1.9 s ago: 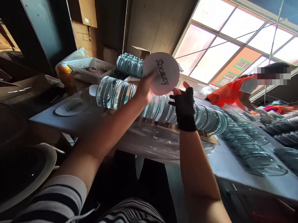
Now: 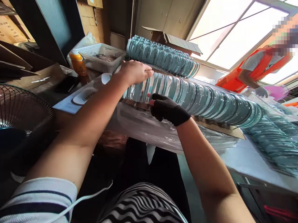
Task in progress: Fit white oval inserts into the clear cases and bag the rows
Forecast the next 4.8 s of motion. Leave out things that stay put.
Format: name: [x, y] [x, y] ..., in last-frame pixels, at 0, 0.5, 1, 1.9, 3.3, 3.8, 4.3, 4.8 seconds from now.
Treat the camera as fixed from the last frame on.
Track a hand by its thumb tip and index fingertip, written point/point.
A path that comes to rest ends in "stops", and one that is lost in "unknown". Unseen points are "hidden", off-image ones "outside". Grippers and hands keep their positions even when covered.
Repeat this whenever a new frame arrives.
white oval insert: [85, 97] [85, 97] [101, 93] [167, 79] [134, 80] [135, 81] [136, 83] hidden
left hand: [153, 73]/[151, 71] [100, 87]/[87, 77] unknown
right hand: [148, 102]/[145, 97] [153, 133]/[149, 135] [148, 136]/[142, 137] [178, 99]/[174, 94] [155, 86]/[150, 62] [144, 85]/[145, 67] [145, 81]/[144, 83] [135, 87]/[137, 92]

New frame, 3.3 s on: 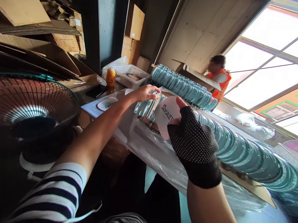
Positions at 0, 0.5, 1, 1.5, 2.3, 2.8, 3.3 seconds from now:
white oval insert: [169, 116] [161, 110] [160, 111] hidden hidden hidden hidden
white oval insert: [107, 103] [107, 103] [107, 103] [107, 103] [114, 102] [131, 102] [204, 101]
left hand: [158, 97]/[160, 93] [158, 97]/[160, 93] [159, 97]/[161, 93] [158, 96]/[160, 93] [118, 110]/[112, 97] unknown
right hand: [180, 120]/[179, 99] [164, 112]/[169, 97] [166, 107]/[163, 108] [156, 111]/[155, 115] [158, 142]/[156, 150] [157, 142]/[156, 144] [187, 117]/[207, 95]

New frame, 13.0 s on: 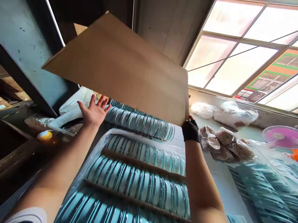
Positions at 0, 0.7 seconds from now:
large cardboard sheet: [128, 71] [142, 111]
left hand: [76, 98]/[96, 96] [116, 121]/[111, 114]
right hand: [184, 117]/[185, 116] [175, 129]/[178, 129]

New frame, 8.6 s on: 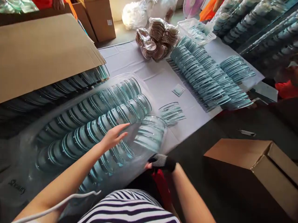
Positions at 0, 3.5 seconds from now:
left hand: [126, 133]/[129, 125] outside/[66, 215]

